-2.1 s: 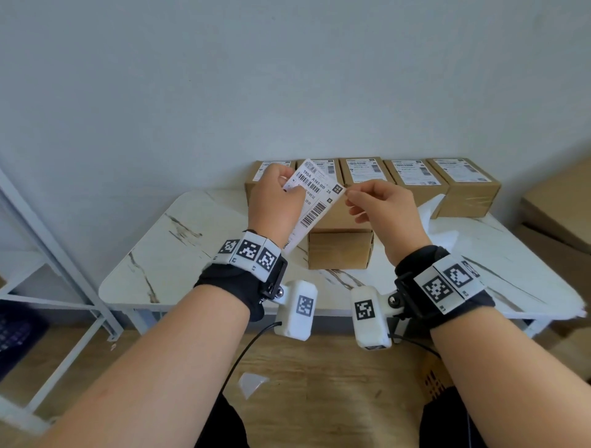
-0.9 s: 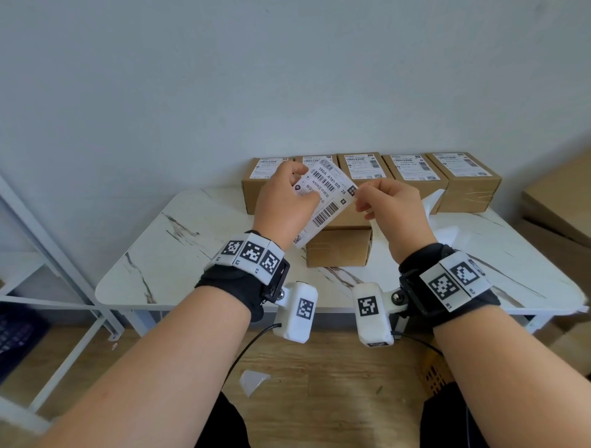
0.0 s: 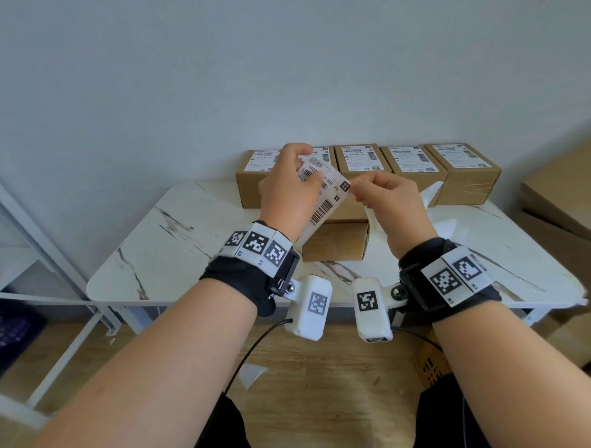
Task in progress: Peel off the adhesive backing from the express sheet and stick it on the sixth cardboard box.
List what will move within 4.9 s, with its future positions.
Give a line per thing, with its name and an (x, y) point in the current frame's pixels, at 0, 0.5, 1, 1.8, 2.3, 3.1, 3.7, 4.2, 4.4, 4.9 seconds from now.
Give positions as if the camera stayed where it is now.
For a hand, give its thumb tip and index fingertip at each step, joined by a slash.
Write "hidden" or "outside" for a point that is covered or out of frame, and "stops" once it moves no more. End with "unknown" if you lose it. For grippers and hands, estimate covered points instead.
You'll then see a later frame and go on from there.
white printed shipping label: (321, 192) (321, 191) (318, 196) (330, 169) (318, 152) (318, 158) (353, 184) (371, 174) stops
left hand: (319, 166)/(314, 148) (318, 167)/(312, 149) (316, 167)/(308, 150) (341, 196)/(331, 174) (331, 180)/(321, 158) (334, 180)/(308, 149) (351, 180)/(356, 183) (353, 187)/(352, 194) (353, 183)/(350, 193) (347, 185)/(347, 189)
right hand: (354, 186)/(350, 195) (346, 190)/(344, 196) (347, 181)/(344, 184) (360, 172)/(355, 185) (352, 192)/(350, 200) (359, 190)/(353, 199) (360, 185)/(355, 196) (358, 186)/(353, 201) (356, 185)/(351, 196) (352, 186)/(349, 196)

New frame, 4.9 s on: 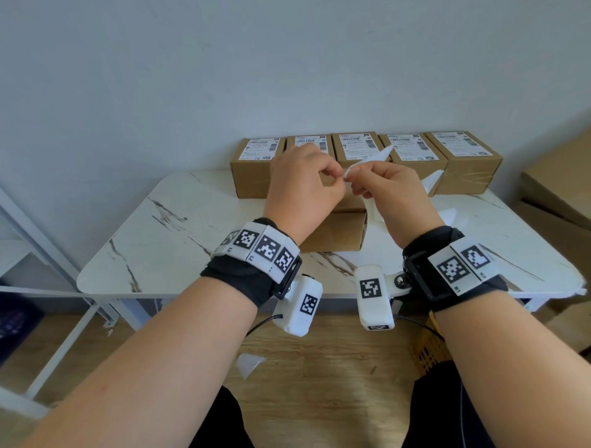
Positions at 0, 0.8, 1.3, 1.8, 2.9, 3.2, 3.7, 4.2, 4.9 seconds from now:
white printed shipping label: (369, 160) (337, 197) (321, 183) (318, 175) (325, 184) stops
left hand: (345, 173)/(344, 177) (336, 174)/(351, 169) (302, 150)/(309, 148) (301, 148)/(306, 145) (352, 196)/(357, 197) (353, 197)/(357, 197) (353, 197)/(357, 198) (354, 195)/(357, 199) (354, 196)/(354, 202)
right hand: (350, 174)/(346, 185) (366, 175)/(357, 184) (354, 175)/(349, 183) (355, 183)/(351, 190) (364, 201)/(363, 211) (363, 202)/(362, 212) (361, 200)/(365, 211) (363, 198)/(367, 213) (363, 200)/(358, 208)

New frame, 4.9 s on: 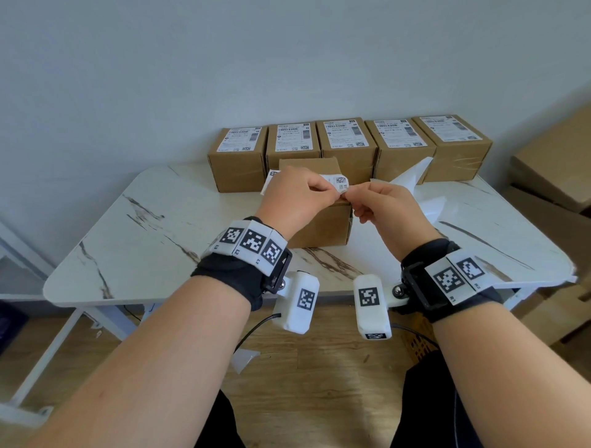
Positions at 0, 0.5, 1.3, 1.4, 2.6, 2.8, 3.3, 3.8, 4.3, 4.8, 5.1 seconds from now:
white printed shipping label: (309, 177) (309, 177) (327, 167) (320, 160) (300, 101) (309, 107) (324, 109) (323, 126) (312, 131) (322, 155) (315, 137)
white label backing paper: hidden hidden (339, 178) (337, 174) (396, 178) (346, 164) stops
left hand: (338, 187)/(338, 194) (340, 186)/(339, 196) (311, 152)/(320, 160) (299, 144)/(307, 150) (249, 97)/(262, 103) (268, 105)/(277, 110) (304, 123)/(309, 127) (301, 143)/(310, 144) (286, 142)/(285, 138) (292, 152)/(288, 156) (299, 153)/(293, 150)
right hand: (347, 192)/(343, 201) (347, 193)/(343, 199) (354, 188)/(354, 192) (359, 185)/(356, 187) (430, 180)/(423, 174) (415, 177)/(408, 181) (389, 126)/(379, 148) (351, 148)/(352, 149) (335, 149)/(339, 156) stops

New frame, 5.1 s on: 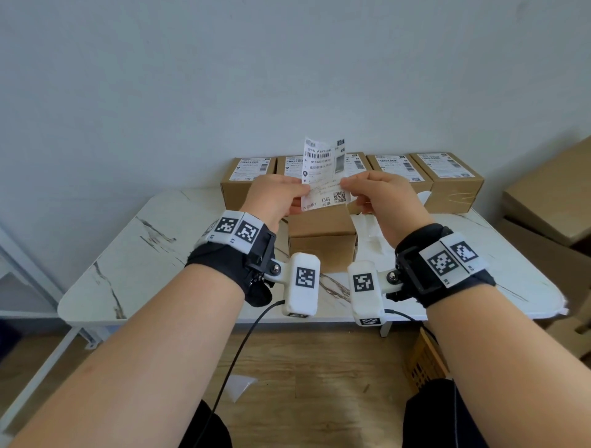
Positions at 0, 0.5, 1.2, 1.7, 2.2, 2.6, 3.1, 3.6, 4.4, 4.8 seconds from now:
white printed shipping label: (324, 174) (318, 198) (319, 204) (320, 206) (320, 209) stops
left hand: (309, 187)/(303, 183) (305, 193)/(301, 201) (306, 200)/(302, 215) (306, 205)/(302, 221) (308, 203)/(305, 199) (304, 205)/(311, 200) (305, 212)/(308, 196) (309, 207)/(304, 191) (312, 219)/(309, 205) (299, 214)/(307, 207)
right hand: (343, 181)/(346, 190) (334, 209)/(342, 222) (334, 213)/(342, 224) (334, 215)/(342, 223) (333, 217)/(344, 207) (341, 210)/(323, 209) (333, 203)/(314, 193) (338, 205)/(327, 194) (324, 219)/(328, 217) (314, 221)/(330, 217)

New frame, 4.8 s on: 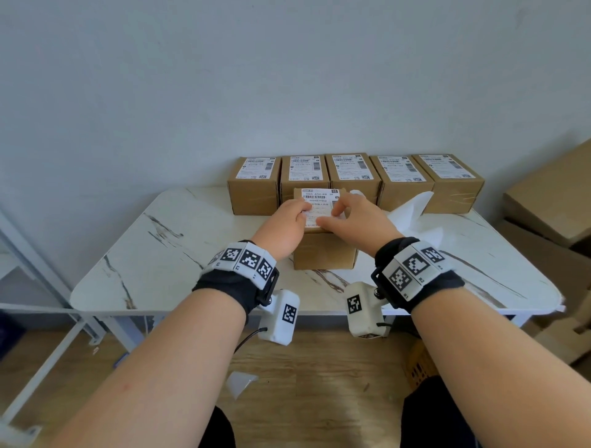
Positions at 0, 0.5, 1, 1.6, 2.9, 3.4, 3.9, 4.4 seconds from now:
white printed shipping label: (319, 207) (320, 207) (323, 207) (321, 207) (296, 196) (188, 160) (186, 171) (206, 166)
small brown cardboard box: (324, 233) (324, 233) (324, 233) (324, 233) (298, 218) (190, 171) (188, 187) (208, 182)
left hand: (304, 211)/(312, 204) (322, 214)/(313, 206) (317, 199)/(313, 194) (313, 202)/(312, 193) (272, 199)/(267, 227) (158, 165)/(175, 183) (165, 184)/(164, 184) (190, 177)/(187, 176)
right hand: (319, 217)/(333, 214) (340, 210)/(327, 207) (334, 196)/(318, 191) (338, 197)/(331, 190) (323, 197)/(328, 216) (203, 187)/(205, 178) (209, 196)/(214, 192) (240, 178)/(236, 173)

